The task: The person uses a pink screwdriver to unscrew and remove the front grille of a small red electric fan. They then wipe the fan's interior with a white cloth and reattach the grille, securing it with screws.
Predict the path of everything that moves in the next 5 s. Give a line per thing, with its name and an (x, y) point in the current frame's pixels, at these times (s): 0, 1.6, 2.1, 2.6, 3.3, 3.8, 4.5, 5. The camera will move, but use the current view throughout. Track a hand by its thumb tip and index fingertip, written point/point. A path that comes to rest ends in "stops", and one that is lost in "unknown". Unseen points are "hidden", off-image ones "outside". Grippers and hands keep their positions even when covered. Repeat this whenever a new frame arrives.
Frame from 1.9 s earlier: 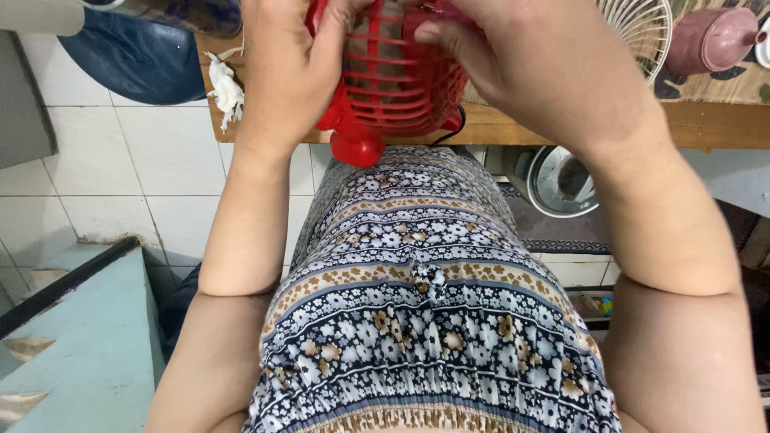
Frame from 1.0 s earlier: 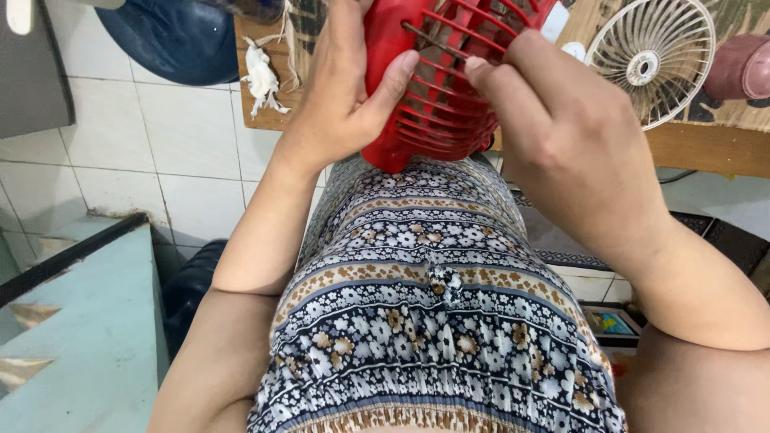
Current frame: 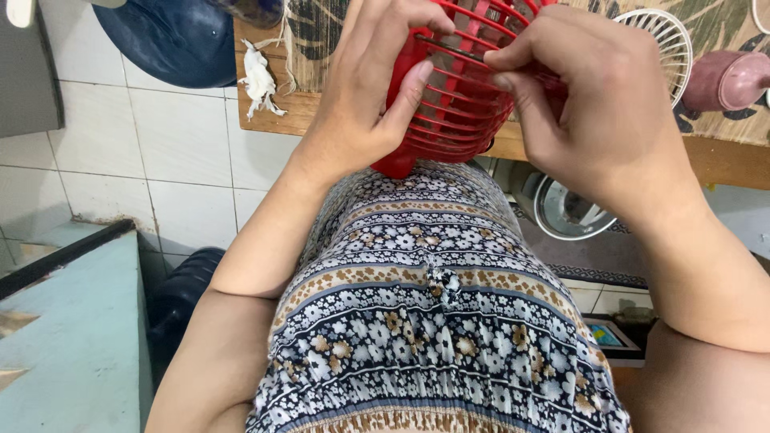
small red electric fan: (460, 70) (375, 74) (361, 69) (388, 67) (440, 67) (464, 67) stops
pink screwdriver: (484, 60) (410, 35) (411, 30) (412, 26) (476, 55) (495, 63) (494, 59) (514, 70)
left hand: (426, 62)/(435, 25) (328, 37)/(325, 29) (307, 28)/(305, 24) (345, 23)/(344, 21) (402, 60)/outside (419, 68)/(434, 24) (453, 60)/(446, 48) (449, 42)/(441, 37)
right hand: (512, 74)/(509, 66) (447, 87)/(429, 54) (413, 50)/(401, 32) (442, 62)/(431, 42) (507, 68)/(502, 64) (521, 72)/(521, 71) (513, 71)/(521, 66) (590, 74)/(600, 57)

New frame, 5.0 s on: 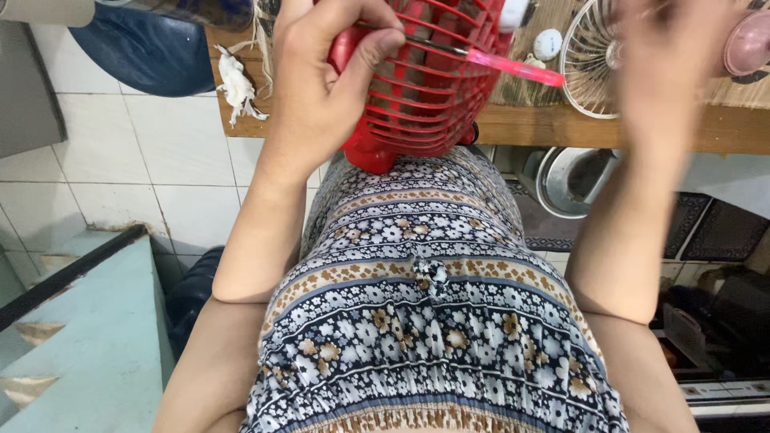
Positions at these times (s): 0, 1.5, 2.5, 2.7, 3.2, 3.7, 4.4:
small red electric fan: (421, 60) (431, 55) (439, 57) (437, 57) (424, 51) (425, 56) (433, 58)
pink screwdriver: (472, 55) (491, 7) (492, 6) (489, 5) (431, 5) stops
black screwdriver: hidden (543, 129) (557, 101) (554, 99) (522, 99) (522, 64) (535, 71)
left hand: (401, 33)/(391, 29) (398, 2)/outside (412, 11)/(400, 11) (409, 13)/(397, 13) outside (392, 7)/(377, 13) (399, 6)/(384, 10)
right hand: (566, 49)/(574, 30) (512, 142)/(572, 189) (528, 115)/(566, 117) (526, 113)/(569, 121) (513, 125)/(516, 73) (497, 96)/(527, 32) (506, 98)/(548, 37)

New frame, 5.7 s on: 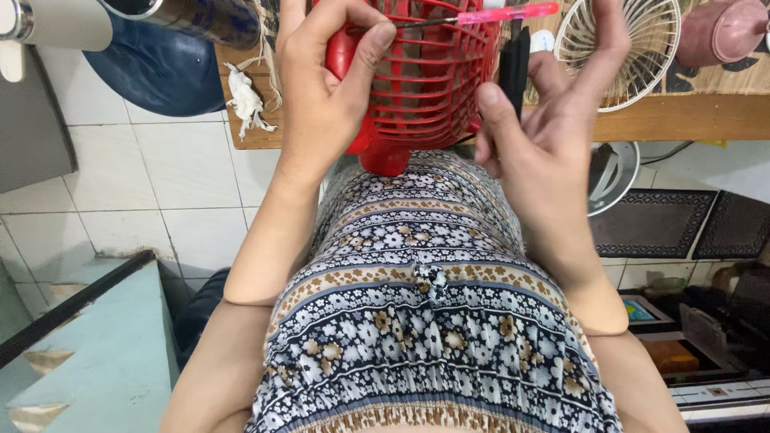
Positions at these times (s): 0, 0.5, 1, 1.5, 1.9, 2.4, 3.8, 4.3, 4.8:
small red electric fan: (419, 60) (410, 63) (397, 54) (414, 44) (409, 49) (389, 48) (392, 43) (389, 47) (383, 43)
pink screwdriver: (463, 18) (454, 39) (454, 43) (472, 43) (459, 62) (455, 48) (457, 32) (441, 60) (430, 40)
black screwdriver: (514, 70) (498, 85) (498, 89) (498, 100) (498, 122) (492, 113) hidden hidden outside
left hand: (391, 28)/(375, 33) (387, 32)/(361, 19) (342, 37)/outside (341, 49)/outside (335, 41)/outside (326, 36)/outside (326, 28)/outside (316, 18)/(325, 3) (314, 13)/(326, 5)
right hand: (481, 85)/outside (480, 94)/(524, 27) (483, 88)/(521, 43) (529, 49)/(529, 36) (513, 54)/(488, 75) (503, 32)/(494, 69) (494, 46)/(517, 31) (470, 69)/(487, 68) (470, 54)/(485, 48)

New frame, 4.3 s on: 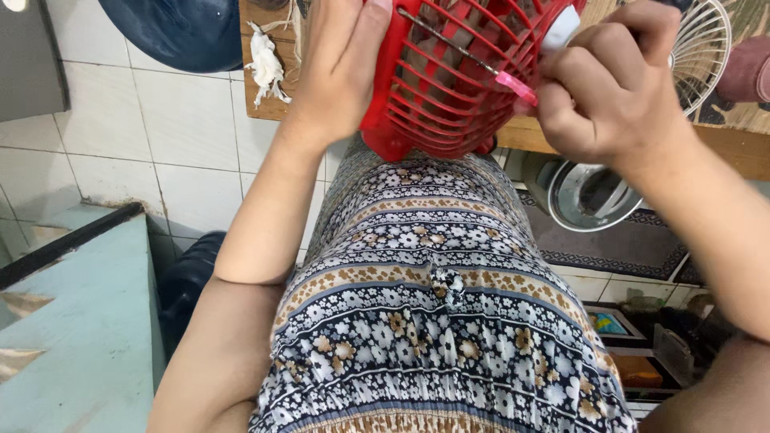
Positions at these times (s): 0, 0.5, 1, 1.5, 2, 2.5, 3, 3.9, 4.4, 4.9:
small red electric fan: (457, 60) (452, 52) (462, 65) (476, 76) (464, 76) (435, 58) (411, 46) (308, 53) stops
pink screwdriver: (499, 77) (494, 57) (524, 62) (523, 70) (506, 90) (606, 64) (555, 48) (470, 75) (275, 87) hidden
black screwdriver: hidden (627, 5) (541, 153) (554, 156) (573, 130) (581, 118) (539, 98) (473, 147) (561, 65) (536, 43)
left hand: (377, 11)/outside (373, 4)/outside (399, 7)/outside (466, 53)/(464, 40) (450, 58)/(464, 15) (358, 4)/outside (299, 18)/outside (471, 95)/(471, 49) (285, 87)/(291, 83) (277, 68)/(265, 55)
right hand: (526, 90)/(548, 95) (532, 77)/(554, 77) (570, 59)/(560, 97) (564, 79)/(560, 104) (511, 109)/(545, 102) (621, 72)/(608, 74) (578, 61)/(556, 69) (498, 103)/(485, 91) (544, 55)/(568, 39) (538, 42)/(556, 21)

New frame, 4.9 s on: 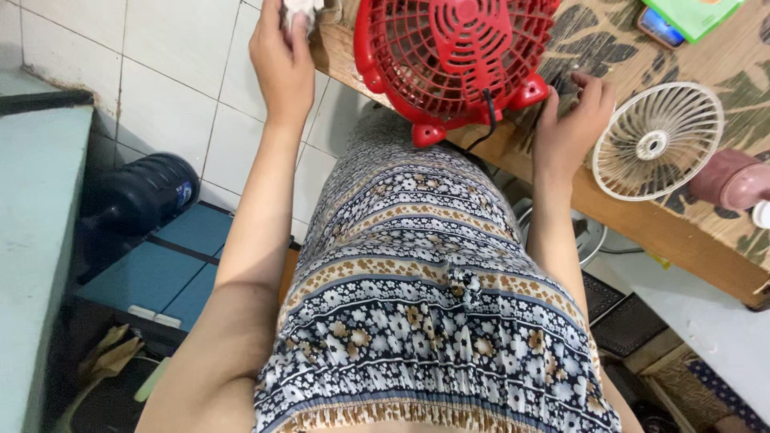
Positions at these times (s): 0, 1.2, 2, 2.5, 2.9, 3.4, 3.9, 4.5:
pink screwdriver: hidden (506, 79) (514, 114) (507, 96) (501, 83) (517, 79) (530, 77) (533, 93)
black screwdriver: (556, 90) hidden (446, 2) stops
crumpled white cloth: (301, 11) (485, 56) (477, 62) (453, 30) (468, 47) (493, 50) (516, 70) (526, 75)
left hand: (299, 11)/outside (480, 101)/(452, 70) (477, 110)/(488, 91) (473, 74)/(482, 63) (479, 83)/(494, 73) (491, 85)/(507, 68) (499, 114)/(514, 91) (518, 134)/(534, 104)
right hand: (554, 91)/(576, 78) (514, 94)/(513, 103) (485, 92)/(497, 68) (496, 72)/(525, 2) (497, 94)/(496, 58) (523, 70)/(539, 32) (530, 107)/(525, 90) (530, 107)/(530, 87)

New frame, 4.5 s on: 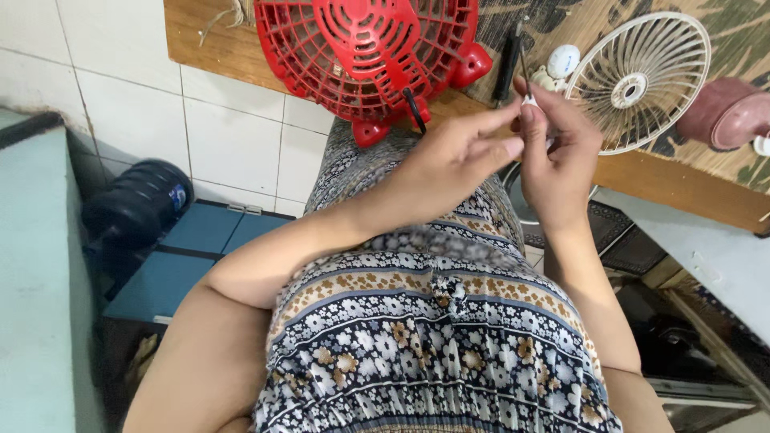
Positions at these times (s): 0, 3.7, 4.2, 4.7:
small red electric fan: (365, 34) (455, 18) outside outside
left hand: (519, 147)/(531, 102) (414, 60)/(376, 23) unknown
right hand: (528, 107)/(524, 83) (551, 22)/(551, 3) (527, 56)/(533, 45) (531, 39)/(534, 35)

